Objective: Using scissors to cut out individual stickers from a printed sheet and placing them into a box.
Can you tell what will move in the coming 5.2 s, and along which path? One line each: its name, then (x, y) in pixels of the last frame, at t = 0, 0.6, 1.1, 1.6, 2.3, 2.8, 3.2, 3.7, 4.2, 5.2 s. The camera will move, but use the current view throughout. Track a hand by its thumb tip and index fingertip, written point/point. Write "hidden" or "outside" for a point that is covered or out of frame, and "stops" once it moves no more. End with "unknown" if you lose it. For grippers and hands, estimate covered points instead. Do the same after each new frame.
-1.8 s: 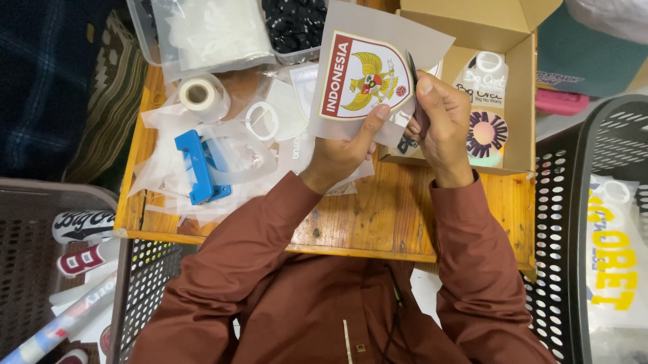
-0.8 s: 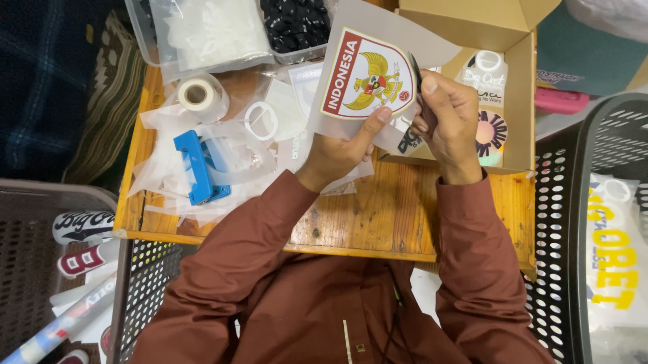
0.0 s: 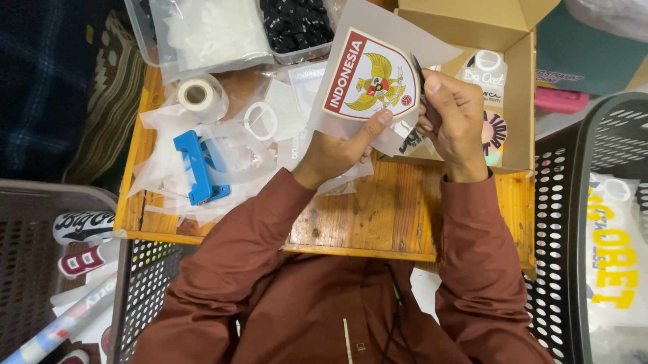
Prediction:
Indonesia crest sticker on translucent sheet: (373, 78) (374, 81) (374, 81) (377, 83) (375, 71) (376, 74) (379, 77) (382, 81) (383, 84) (386, 88)
left hand: (392, 109)/(388, 103) (395, 113)/(389, 102) (396, 116)/(391, 104) (395, 120)/(390, 106) (369, 90)/(371, 72) (374, 97)/(370, 75) (375, 95)/(374, 68) (377, 99)/(374, 67) (379, 100)/(378, 67) (382, 105)/(384, 74)
right hand: (432, 81)/(405, 81) (434, 83)/(409, 75) (434, 82)/(413, 71) (436, 83)/(414, 71) (432, 77)/(408, 88) (434, 78)/(425, 108) (437, 78)/(433, 111) (441, 80)/(415, 73) (442, 80)/(414, 79) (443, 82)/(418, 85)

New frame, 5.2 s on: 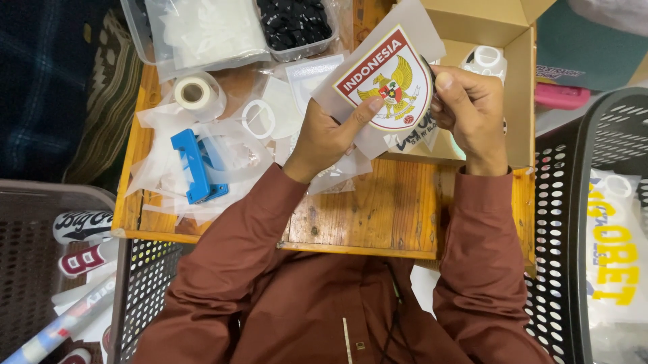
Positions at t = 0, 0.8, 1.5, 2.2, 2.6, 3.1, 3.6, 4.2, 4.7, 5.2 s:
Indonesia crest sticker on translucent sheet: (385, 85) (393, 91) (398, 97) (400, 100) (403, 103) (404, 105) (405, 108) (406, 109) (409, 113) (411, 116)
left hand: (381, 102)/(382, 70) (385, 109)/(388, 80) (391, 114)/(396, 87) (394, 118)/(398, 94) (395, 121)/(400, 97) (397, 122)/(402, 97) (398, 124)/(403, 99) (399, 126)/(403, 100) (404, 129)/(408, 114) (405, 132)/(409, 121)
right hand: (442, 78)/(417, 81) (444, 78)/(419, 69) (443, 79)/(417, 74) (446, 79)/(422, 70) (445, 80)/(420, 70) (444, 80)/(422, 67) (443, 79)/(420, 67) (442, 78)/(417, 69) (443, 76)/(416, 78) (442, 76)/(422, 99)

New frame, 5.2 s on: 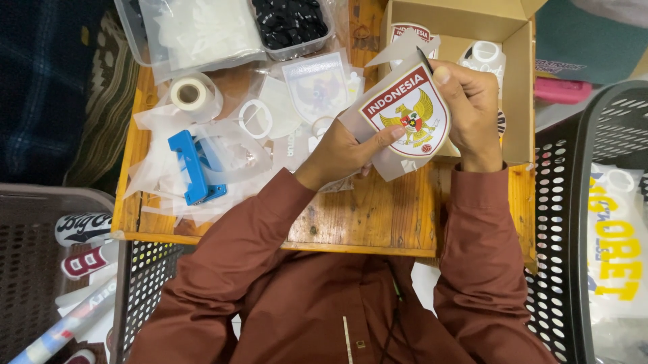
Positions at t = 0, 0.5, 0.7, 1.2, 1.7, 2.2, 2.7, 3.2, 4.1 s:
Indonesia crest sticker on translucent sheet: (408, 113) (408, 114) (408, 114) (406, 113) (384, 101) (283, 31) (259, 25) (281, 27) (364, 98)
pink-handled thread snips: (429, 68) (430, 68) (430, 68) (430, 68) (440, 76) (418, 80) (375, 85) (384, 77) (422, 66)
translucent film offcut strip: hidden hidden hidden hidden hidden (361, 99) (348, 97) (354, 88) (364, 87)
left hand: (402, 130)/(407, 119) (402, 132)/(406, 116) (402, 131)/(404, 114) (399, 129)/(404, 100) (377, 117)/(380, 85) (266, 40)/(276, 13) (243, 39)/(259, 7) (268, 33)/(270, 7) (347, 81)/(361, 79)
right hand: (438, 72)/(419, 96) (439, 74)/(421, 97) (439, 74)/(426, 104) (440, 72)/(413, 82) (447, 67)/(420, 66) (384, 88)/(409, 87) (368, 104)/(382, 97) (373, 85)/(382, 81) (381, 85)/(395, 80)

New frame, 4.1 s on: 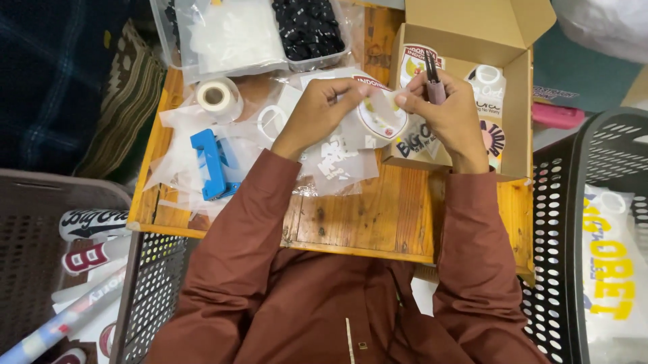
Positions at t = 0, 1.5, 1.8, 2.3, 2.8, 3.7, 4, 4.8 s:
Indonesia crest sticker on translucent sheet: (380, 107) (376, 102) (378, 102) (374, 99) (375, 100) (376, 98) (376, 98) (396, 79)
pink-handled thread snips: (434, 81) (407, 105) (413, 102) (409, 103) (410, 103) (412, 103) (412, 104) (435, 92)
translucent film offcut strip: (381, 97) (361, 74) (357, 73) (150, 149) (170, 156) (161, 137) (168, 146) (163, 134)
left hand: (366, 90)/(378, 90) (358, 81)/(359, 73) (347, 75)/(350, 70) (141, 140)/(144, 139) (152, 141)/(132, 133) (178, 151)/(172, 137) (175, 165)/(172, 163) (388, 81)/(383, 42)
right hand: (396, 97)/(409, 92) (388, 106)/(411, 116) (390, 107)/(410, 116) (386, 106)/(406, 114) (388, 106)/(406, 114) (389, 105)/(406, 112) (389, 106)/(403, 111) (407, 97)/(413, 92)

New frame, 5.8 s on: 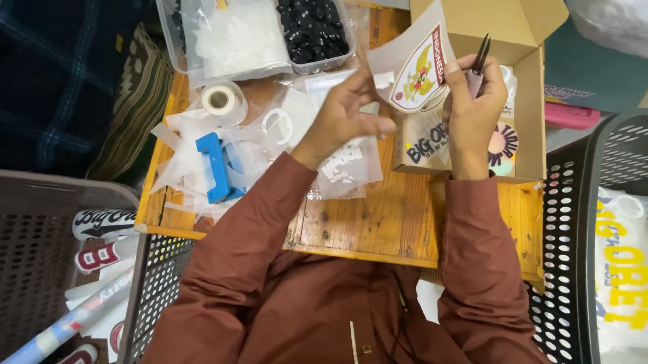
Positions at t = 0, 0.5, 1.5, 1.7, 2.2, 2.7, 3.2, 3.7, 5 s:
Indonesia crest sticker on translucent sheet: (418, 69) (361, 64) (356, 56) (356, 57) (358, 60) (357, 63) (356, 65) (355, 65) (361, 67)
pink-handled thread snips: (476, 71) (435, 84) (392, 115) (392, 115) (394, 117) stops
left hand: (392, 124)/(394, 62) (378, 78)/(380, 72) (373, 77)/(373, 61) (374, 79)/(372, 59) (381, 86)/(370, 58) (380, 89)/(367, 61) (380, 88)/(367, 60) (383, 89)/(368, 61) (386, 93)/(376, 66)
right hand: (451, 63)/(459, 73) (412, 78)/(420, 86) (400, 96)/(381, 103) (399, 98)/(381, 104) (409, 99)/(383, 98) (410, 100)/(383, 101) (410, 100)/(384, 101) (410, 100)/(386, 102) (414, 98)/(391, 101)

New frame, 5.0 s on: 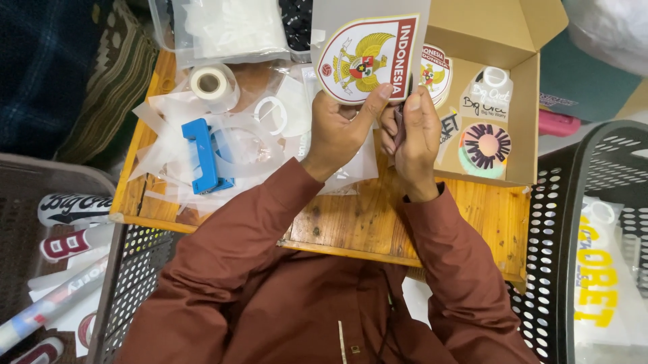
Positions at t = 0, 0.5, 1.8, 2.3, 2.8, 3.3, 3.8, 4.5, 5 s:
Indonesia crest sticker on translucent sheet: (367, 60) (370, 62) (372, 56) (373, 58) (356, 49) (367, 53) (372, 59) (362, 51) (370, 59)
pink-handled thread snips: (401, 117) (402, 121) (415, 109) (416, 114) (403, 105) (415, 104) (411, 116) (412, 103) (413, 103)
left hand: (392, 89)/(382, 60) (392, 91)/(383, 62) (388, 79)/(388, 76) (386, 81)/(382, 66) (370, 70)/(372, 70) (381, 75)/(380, 91) (387, 84)/(384, 81) (375, 72)/(373, 84) (383, 82)/(383, 61)
right hand: (418, 96)/(394, 98) (419, 96)/(394, 100) (427, 88)/(413, 95) (430, 89)/(413, 89) (417, 88)/(393, 82) (429, 86)/(410, 100) (421, 87)/(396, 89) (423, 87)/(395, 91) (428, 86)/(397, 91)

